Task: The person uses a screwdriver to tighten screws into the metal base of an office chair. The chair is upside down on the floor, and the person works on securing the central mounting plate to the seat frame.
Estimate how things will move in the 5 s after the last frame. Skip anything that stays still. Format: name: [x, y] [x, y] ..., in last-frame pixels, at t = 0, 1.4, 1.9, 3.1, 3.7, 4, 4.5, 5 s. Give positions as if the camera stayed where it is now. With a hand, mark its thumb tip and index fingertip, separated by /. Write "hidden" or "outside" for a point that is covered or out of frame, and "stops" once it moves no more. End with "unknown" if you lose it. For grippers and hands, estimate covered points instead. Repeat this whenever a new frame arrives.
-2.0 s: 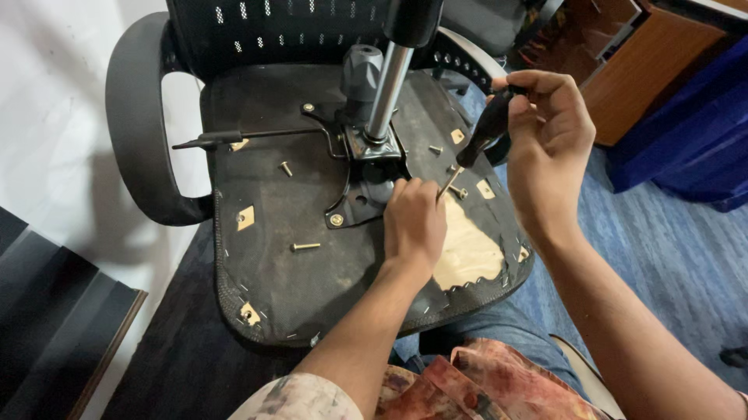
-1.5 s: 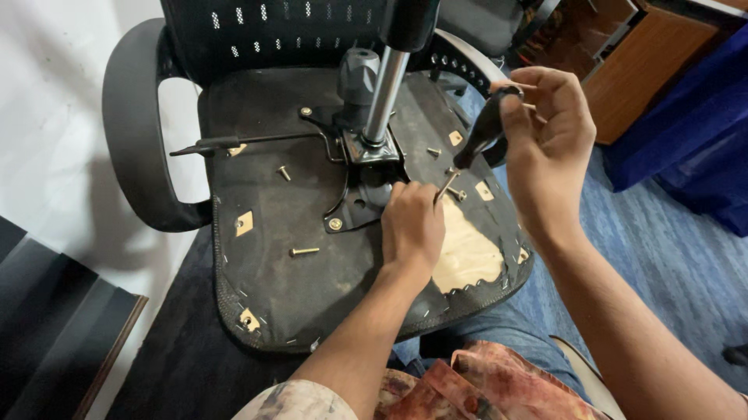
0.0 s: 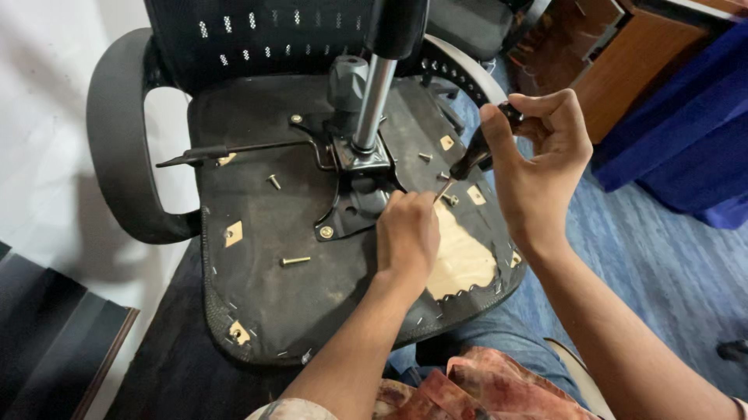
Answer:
right hand: [488, 102]/[513, 104] [494, 106]/[514, 98] [489, 106]/[502, 96] [506, 100]/[507, 89] [503, 101]/[513, 92] [505, 102]/[509, 89] [496, 97]/[506, 94] [495, 98]/[499, 85]

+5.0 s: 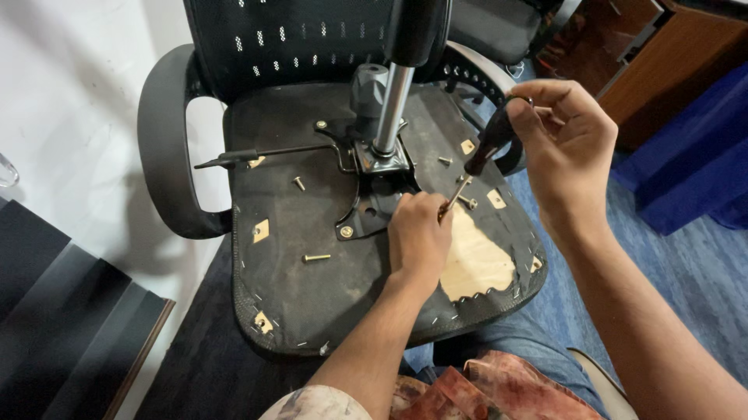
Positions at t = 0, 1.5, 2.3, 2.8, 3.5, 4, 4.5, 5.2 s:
right hand: [509, 101]/[513, 88] [514, 116]/[534, 118] [508, 115]/[531, 103] [523, 106]/[532, 94] [530, 112]/[543, 101] [526, 114]/[527, 97] [510, 110]/[534, 86] [529, 102]/[538, 82]

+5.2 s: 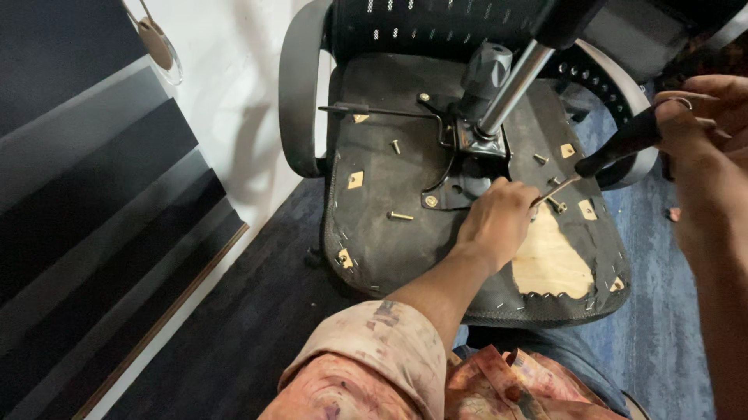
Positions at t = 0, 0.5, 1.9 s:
right hand: [677, 108]/[695, 89] [670, 98]/[682, 85] [662, 95]/[685, 87]

